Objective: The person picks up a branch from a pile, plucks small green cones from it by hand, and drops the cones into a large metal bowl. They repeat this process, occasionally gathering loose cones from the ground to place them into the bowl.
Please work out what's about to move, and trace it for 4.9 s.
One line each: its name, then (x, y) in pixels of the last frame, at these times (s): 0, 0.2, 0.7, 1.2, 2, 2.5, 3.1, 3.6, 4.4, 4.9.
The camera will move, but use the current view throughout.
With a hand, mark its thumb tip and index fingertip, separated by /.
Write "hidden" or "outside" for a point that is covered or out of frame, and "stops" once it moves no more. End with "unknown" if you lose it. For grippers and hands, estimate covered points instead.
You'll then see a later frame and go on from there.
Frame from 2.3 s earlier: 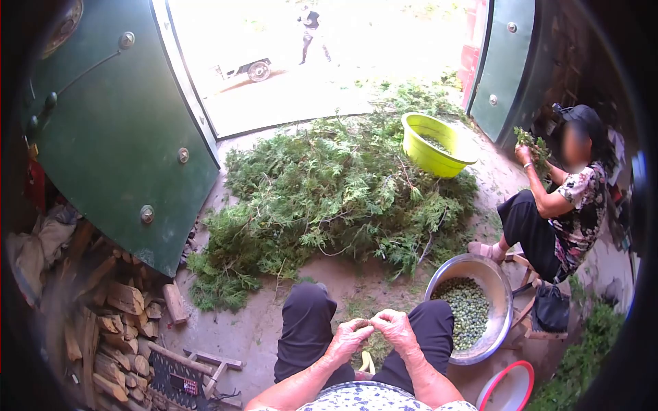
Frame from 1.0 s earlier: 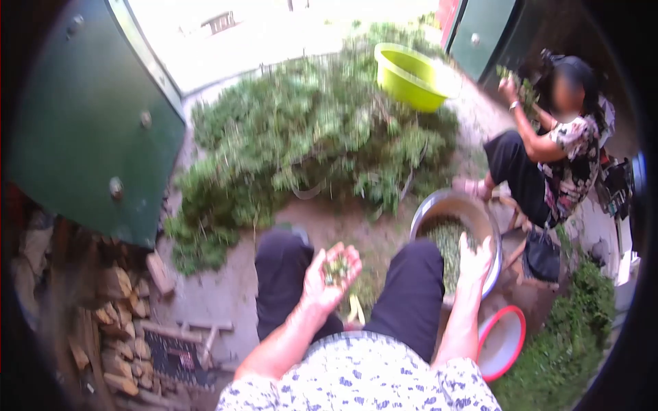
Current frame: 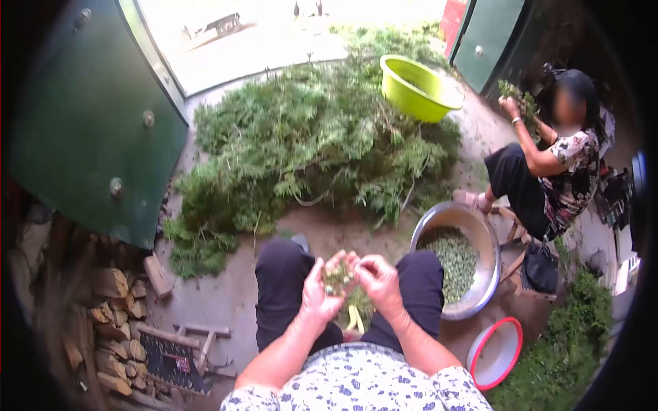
handful of cypress sprigs with cones: (337, 276) (333, 273) (337, 277) (336, 277) (339, 277) (338, 281) (338, 282) (335, 283) (345, 299) (347, 289)
left hand: (319, 258)/(342, 252) (316, 256)/(338, 249) (320, 258)/(346, 251) (320, 257)/(345, 250) (321, 258)/(347, 252) (320, 258)/(347, 253) (321, 259)/(348, 255) (329, 263)/(344, 260) (349, 281)/(352, 281) (343, 270)/(353, 272)
right hand: (359, 271)/(360, 264) (372, 270)/(369, 259) (359, 278)/(358, 269) (353, 280)/(351, 273) (372, 261)/(366, 257) (352, 270)/(352, 262) (348, 274)/(347, 269) (359, 263)/(355, 261) (352, 276)/(350, 274) (378, 260)/(375, 258)

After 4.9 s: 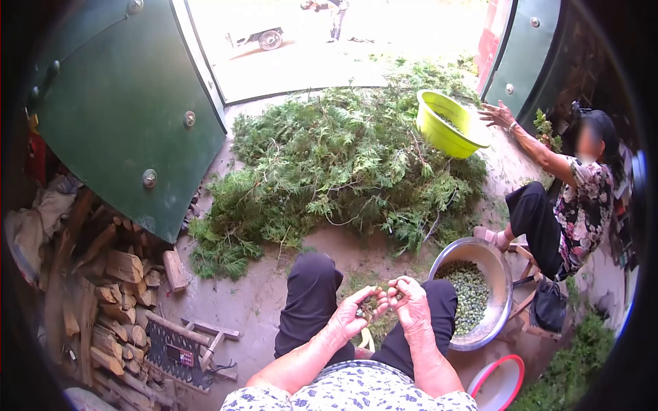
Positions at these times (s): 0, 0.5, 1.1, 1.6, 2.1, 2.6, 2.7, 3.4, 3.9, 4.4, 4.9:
handful of cypress sprigs with cones: (368, 306) (369, 286) (360, 294) (366, 293) (365, 291) (363, 297) (362, 301) hidden hidden (371, 300) (367, 299)
small plucked green cones: (398, 295) hidden hidden (383, 286) (392, 289) (401, 291) (402, 292) (387, 295) (388, 293) (390, 292) hidden
left hand: (367, 288)/(377, 291) (357, 278)/(375, 277) (352, 275)/(374, 275) (351, 275)/(374, 275) (346, 274)/(372, 273) (356, 278)/(370, 281) (363, 281)/(371, 286) (381, 294)/(382, 295) (378, 296)/(376, 301) (375, 293)/(374, 294) (358, 278)/(377, 284)
right hand: (401, 282)/(399, 280) (360, 306)/(359, 300) (371, 296)/(369, 284) (386, 290)/(383, 282) (386, 288)/(383, 287) (410, 276)/(397, 275) (409, 278)/(399, 275) (393, 282)/(384, 283) (385, 288)/(379, 288) (399, 282)/(391, 280) (507, 290)/(500, 286)

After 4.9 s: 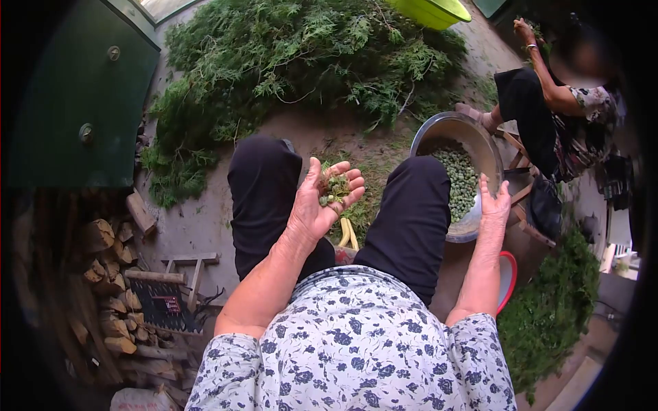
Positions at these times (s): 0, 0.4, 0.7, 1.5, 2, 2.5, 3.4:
handful of cypress sprigs with cones: (334, 188) (342, 185) (336, 186) (335, 187) (334, 189) (332, 187) (328, 174)
left hand: (317, 160)/(345, 166) (327, 165)/(351, 160) (325, 165)/(351, 158) (323, 164)/(349, 158) (320, 164)/(347, 160) (315, 161)/(344, 153) (316, 161)/(341, 152)
right hand: (505, 180)/(496, 173) (382, 181)/(383, 167) (355, 187)/(353, 174) (359, 180)/(357, 168) (352, 181)/(350, 170) (359, 180)/(357, 170) (335, 197)/(337, 187)

